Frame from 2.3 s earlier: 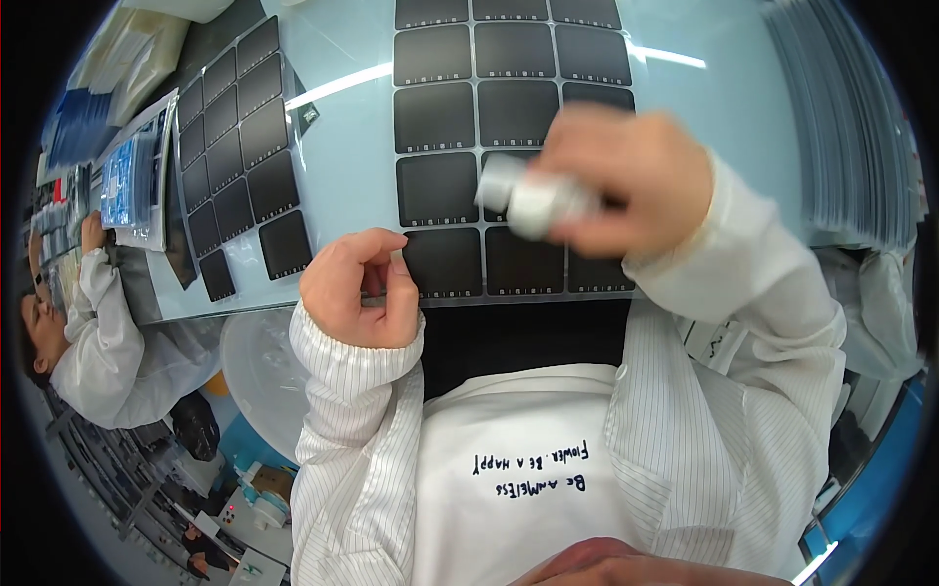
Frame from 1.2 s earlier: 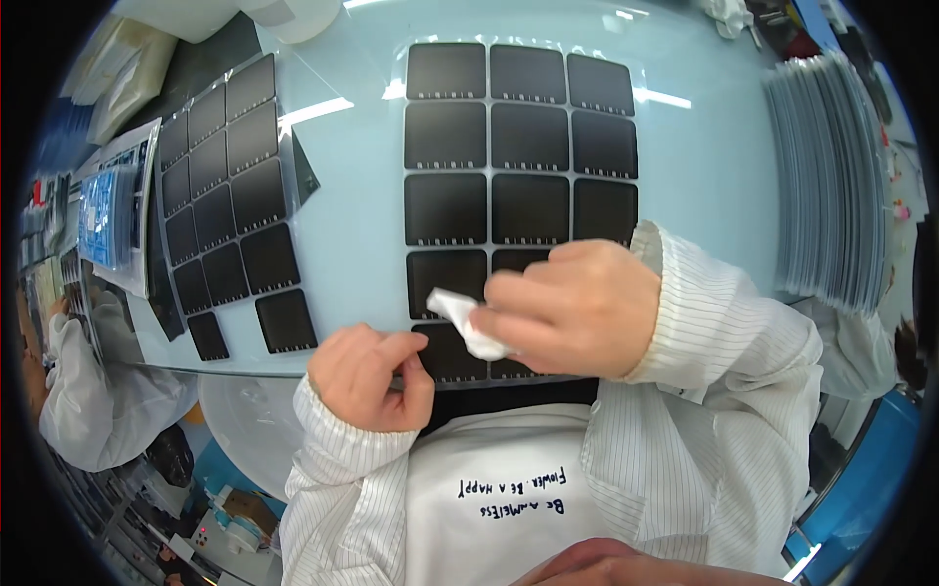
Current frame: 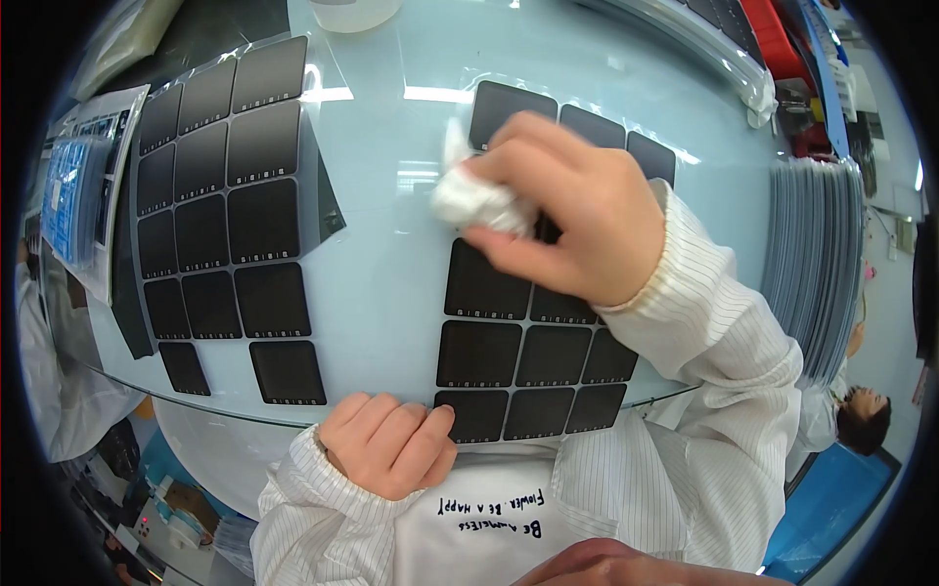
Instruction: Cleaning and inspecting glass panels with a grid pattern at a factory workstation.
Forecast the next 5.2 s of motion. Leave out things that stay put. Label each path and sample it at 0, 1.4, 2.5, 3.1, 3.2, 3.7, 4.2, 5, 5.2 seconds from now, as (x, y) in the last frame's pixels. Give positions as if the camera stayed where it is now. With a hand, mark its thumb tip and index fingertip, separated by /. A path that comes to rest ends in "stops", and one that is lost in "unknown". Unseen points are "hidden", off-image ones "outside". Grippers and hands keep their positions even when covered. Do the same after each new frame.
crumpled white wiping cloth: (475, 195) (751, 214) stops
clear sheet of black panels: (558, 293) (558, 293) (699, 314) (845, 259) (844, 254) (868, 327) stops
clear sheet of black panels: hidden hidden outside outside outside outside outside outside (646, 64)
left hand: (413, 430)/(436, 414) (408, 397)/(429, 395) (502, 424)/(501, 413) (508, 375)/(504, 359) (510, 372)/(504, 358) (508, 360)/(501, 346) (509, 366)/(506, 360) (512, 358)/(505, 345) (508, 354)/(502, 335)
right hand: (498, 192)/(501, 144) (739, 255)/(767, 230) (747, 395)/(728, 401) (853, 353)/(834, 372) (853, 349)/(833, 365) (776, 343)/(791, 331) (634, 21)/outside (696, 22)/(704, 21) (762, 158)/(768, 139)

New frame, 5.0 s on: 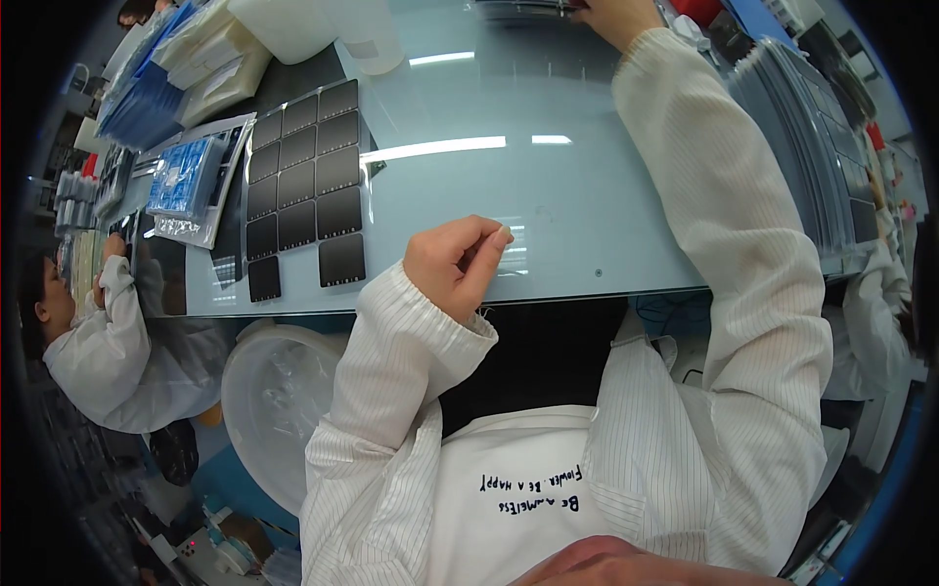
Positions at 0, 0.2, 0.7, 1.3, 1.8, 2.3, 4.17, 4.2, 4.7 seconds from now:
clear sheet of black panels: (528, 6) (512, 35) (540, 250) (570, 244) (577, 268) (576, 266) (562, 271) stops
left hand: (500, 236)/(500, 238) (496, 232)/(499, 235) (362, 205)/(461, 207) (464, 269)/(470, 213) (469, 260)/(442, 183) (469, 260)/(437, 177) (443, 255)/(400, 178) stops
right hand: (573, 1)/outside (607, 42)/(602, 29) (653, 254)/(628, 253) (682, 212)/(663, 205) (682, 235)/(669, 226) (686, 232)/(673, 220) (681, 240)/(671, 235) stops

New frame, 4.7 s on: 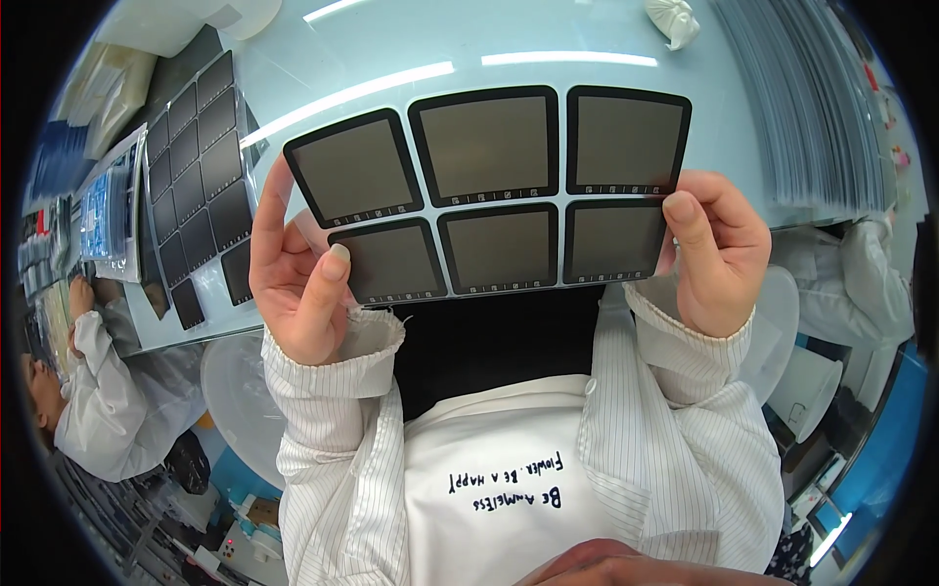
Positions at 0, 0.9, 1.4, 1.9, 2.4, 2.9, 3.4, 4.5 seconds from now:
clear sheet of black panels: (500, 255) (526, 166) (537, 159) (563, 149) (616, 101) (559, 142) (542, 142) (579, 67)
left hand: (338, 252)/(280, 159) (353, 274)/(351, 298) (365, 285)/(358, 300) (383, 293)/(398, 286) (396, 294)/(394, 292) (356, 258)/(366, 291) (343, 259)/(354, 292) (345, 269)/(350, 294)
right hand: (674, 195)/(654, 182) (736, 161)/(730, 105) (743, 153)/(734, 100) (750, 154)/(741, 107) (827, 102)/(810, 52) (822, 91)/(800, 36) (812, 80)/(786, 20) unknown

